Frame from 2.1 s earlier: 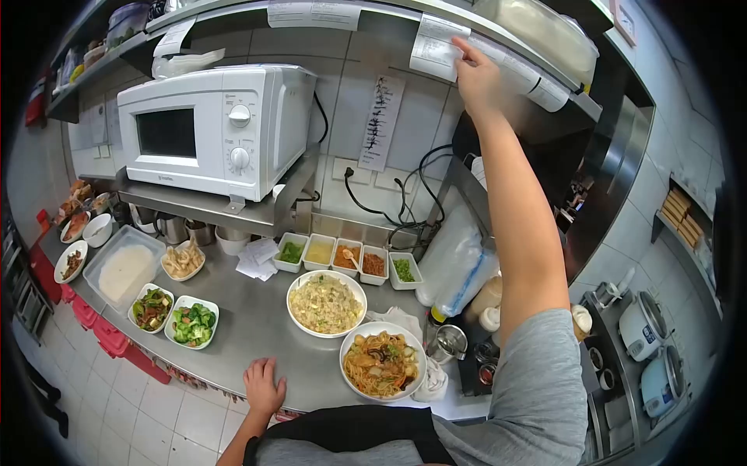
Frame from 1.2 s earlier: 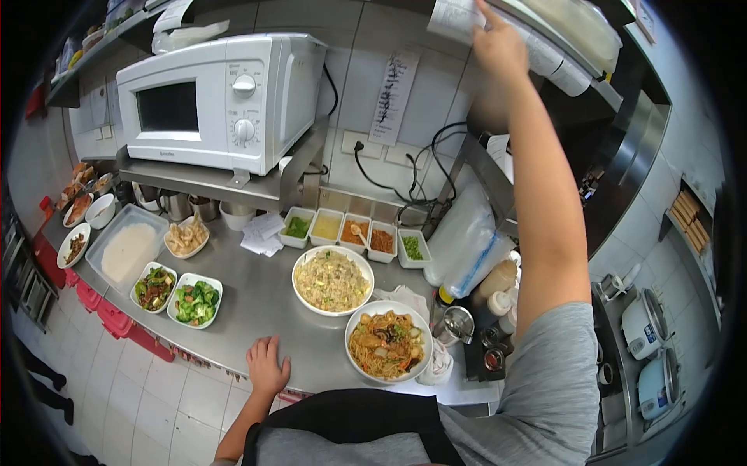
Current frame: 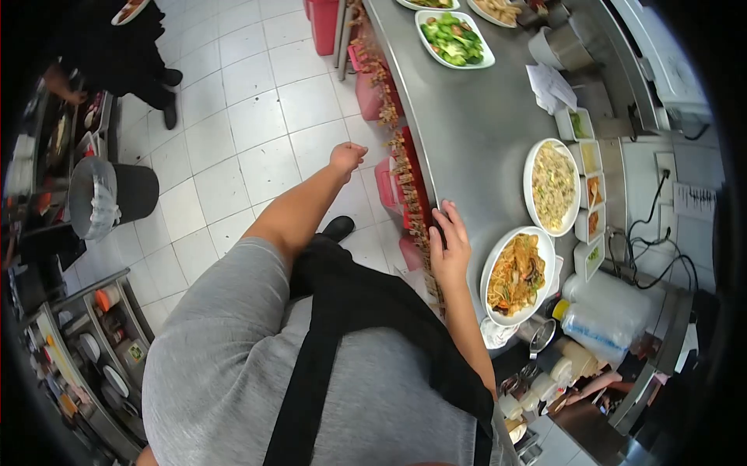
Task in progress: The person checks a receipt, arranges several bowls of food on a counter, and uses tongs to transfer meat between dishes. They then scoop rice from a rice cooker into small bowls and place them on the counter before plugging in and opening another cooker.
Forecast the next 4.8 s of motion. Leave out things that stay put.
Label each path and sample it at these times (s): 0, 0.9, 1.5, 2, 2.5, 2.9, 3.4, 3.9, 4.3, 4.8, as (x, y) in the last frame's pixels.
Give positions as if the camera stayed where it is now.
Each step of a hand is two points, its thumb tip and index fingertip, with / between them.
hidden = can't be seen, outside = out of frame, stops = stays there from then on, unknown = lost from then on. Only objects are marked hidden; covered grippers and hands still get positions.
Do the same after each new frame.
round white plate of fried noodles: (517, 275) (517, 275) (517, 275) (517, 275) (516, 280) (475, 346) (459, 452) (480, 423) (493, 426) (493, 426)
small wooden clothespin: hidden hidden (302, 58) (520, 223) (534, 228) (499, 316) (496, 435) (505, 415) hidden hidden
left hand: (367, 150)/(363, 152) (350, 20)/(357, 26) (303, 56)/(298, 60) (517, 213)/(524, 202) (524, 229)/(513, 214) (457, 322)/(459, 313) (442, 380)/(459, 376) (465, 409)/(477, 403) (475, 373)/(483, 369) (444, 227)/(452, 217)
right hand: (436, 230)/(437, 215) (428, 211)/(443, 189) (437, 221)/(452, 204) (490, 327)/(482, 315) (492, 314)/(489, 299) (439, 385)/(440, 368) (428, 463)/(433, 452) (462, 429)/(465, 421) (502, 461)/(498, 457) unknown

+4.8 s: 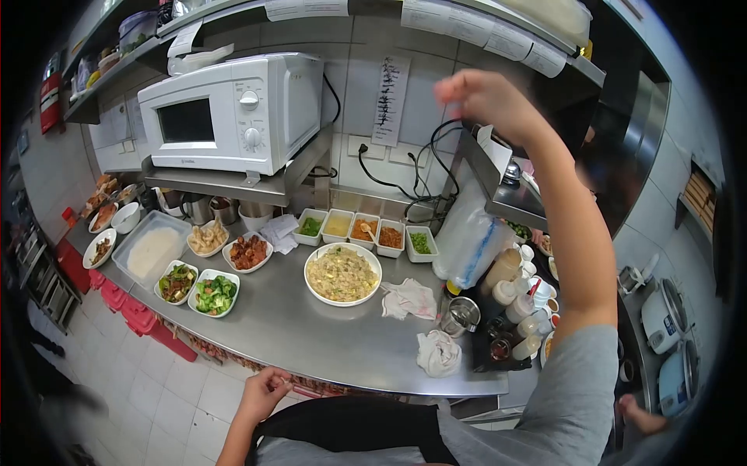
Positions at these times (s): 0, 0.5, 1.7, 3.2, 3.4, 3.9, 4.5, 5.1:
square white dish of beef and broccoli: hidden hidden (109, 315) (109, 315) (266, 308) (274, 310) (315, 293) (429, 284)
metal tongs: (461, 319) (461, 319) (461, 319) (461, 319) (461, 319) (459, 316) (480, 295) (458, 321)
long white paper order ticket: (425, 16) (326, 155) (320, 326) hidden hidden hidden hidden hidden
left hand: (291, 387)/(287, 379) (259, 374)/(257, 368) (291, 350)/(285, 337) (235, 335)/(238, 333) (233, 313)/(235, 313) (256, 333)/(260, 326) (290, 321)/(289, 311) (379, 306)/(379, 296)
right hand: (468, 106)/(446, 98) (344, 155)/(339, 136) (338, 334)/(325, 318) (369, 309)/(363, 309) (398, 299)/(394, 299) (469, 330)/(470, 322) (494, 313)/(494, 303) (477, 332)/(480, 318)

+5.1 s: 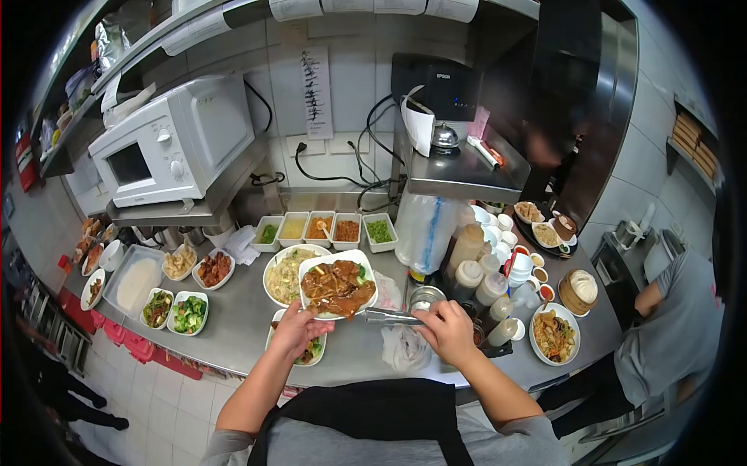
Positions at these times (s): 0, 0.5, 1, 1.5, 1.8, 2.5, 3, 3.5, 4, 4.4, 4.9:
square white dish of beef and broccoli: (338, 285) (348, 282) (354, 303) (347, 312) (333, 320) (360, 328) (365, 328) (369, 328) (365, 329) (361, 343) (362, 344)
metal tongs: (399, 317) (401, 311) (402, 289) (443, 289) (426, 306) (432, 308) stops
crumpled white wiping cloth: (404, 348) (404, 348) (404, 348) (404, 348) (404, 348) (385, 362) (402, 357) (411, 353) (413, 349) (410, 343) (421, 354)
left hand: (315, 309)/(317, 298) (332, 300)/(331, 291) (338, 326)/(335, 313) (331, 339)/(328, 325) (318, 346)/(315, 334) (358, 358)/(354, 345) (358, 354)/(355, 345) (363, 354)/(357, 349) (355, 350)/(349, 346) (337, 361)/(340, 354) (338, 361)/(340, 353)
right hand: (420, 328)/(418, 313) (421, 324)/(419, 309) (416, 295)/(417, 284) (445, 290)/(448, 284) (422, 327)/(422, 321) (374, 360)/(374, 350) (388, 360)/(386, 349) (400, 352)/(394, 347) (417, 340)/(413, 333) (407, 334)/(399, 328) (403, 355)/(394, 349)

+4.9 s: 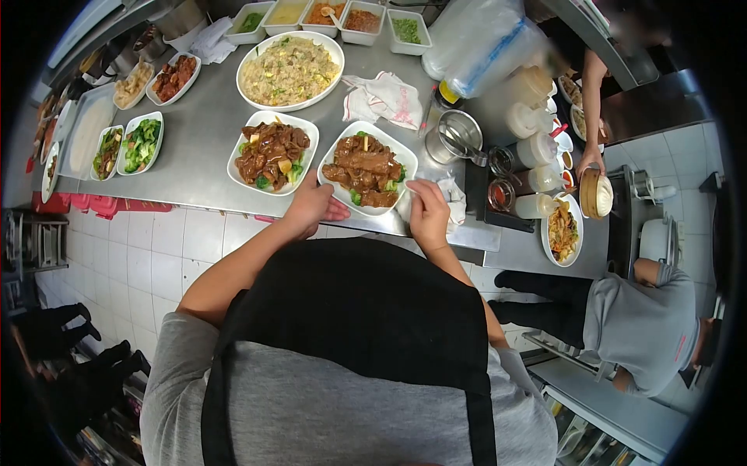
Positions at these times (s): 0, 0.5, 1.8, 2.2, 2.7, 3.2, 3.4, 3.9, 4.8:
square white dish of beef and broccoli: (368, 168) (369, 163) (626, 271) (612, 238) (623, 206) (608, 196) stops
square white dish of beef and broccoli: (273, 154) (273, 154) (568, 208) (607, 210) (592, 190) (592, 184) stops
left hand: (331, 189)/(334, 176) (224, 187)/(227, 184) (572, 234)/(561, 205) (603, 211)/(600, 206) (586, 193)/(584, 190) (644, 224)/(641, 225) (657, 228)/(653, 231) (226, 97)/(237, 106) (255, 153)/(242, 138)
right hand: (419, 194)/(411, 185) (413, 218)/(411, 203) (609, 284)/(609, 275) (597, 244)/(595, 243) (600, 207)/(600, 208) (604, 214)/(591, 204) (608, 228)/(590, 221) (623, 277)/(615, 267) (618, 277)/(619, 270)

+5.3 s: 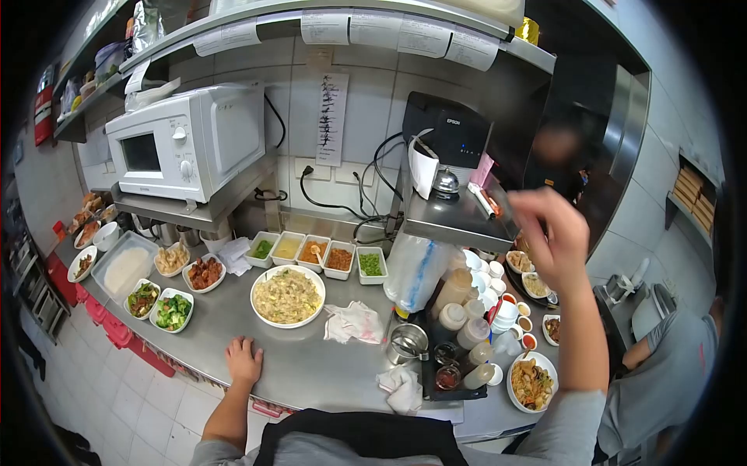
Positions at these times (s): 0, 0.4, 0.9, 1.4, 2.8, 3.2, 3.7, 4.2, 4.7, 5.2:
short white paper order ticket: (424, 38) (420, 37) (419, 44) (304, 358) (292, 351) (271, 332) (165, 236) (198, 240) (235, 244) hidden
white paper order ticket: (473, 50) (473, 50) (473, 50) hidden hidden hidden hidden hidden (469, 54) (300, 334)
left hand: (261, 353)/(251, 341) (258, 352)/(249, 341) (258, 351)/(248, 340) (280, 363)/(272, 352) (276, 351)/(275, 336) (265, 335)/(262, 314) (164, 231)/(159, 226) (230, 247)/(227, 239) (233, 252)/(227, 243) (246, 338)/(244, 331)
right hand: (524, 218)/(517, 205) (432, 58)/(437, 61) (429, 58)/(453, 61) (316, 365)/(312, 348) (309, 370)/(306, 350) (292, 355)/(287, 336) (308, 366)/(305, 353) (308, 370)/(299, 358) (484, 62)/(491, 57) (319, 340)/(315, 330)

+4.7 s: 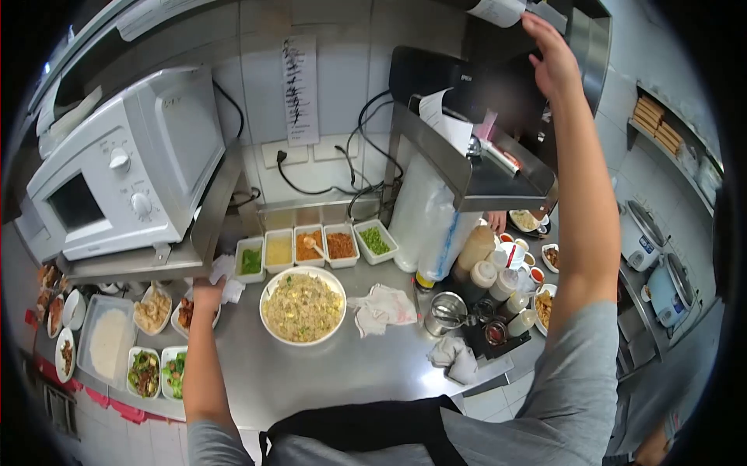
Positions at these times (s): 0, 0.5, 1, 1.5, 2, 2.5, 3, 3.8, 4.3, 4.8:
white paper order ticket: (498, 10) (351, 348) (365, 366) (351, 350) (475, 2) (472, 2) (478, 8) (492, 7) (488, 4) (478, 6)
left hand: (222, 278)/(209, 270) (289, 377)/(283, 370) (355, 386)/(354, 379) (350, 395)/(338, 386) (375, 400)/(370, 393) stops
right hand: (529, 25)/(526, 18) (376, 350)/(367, 340) (379, 374)/(375, 363) (390, 357)/(379, 358) (505, 23)/outside (502, 15)/outside (498, 17)/(495, 3) (523, 23)/outside (514, 8)/outside (509, 8)/outside

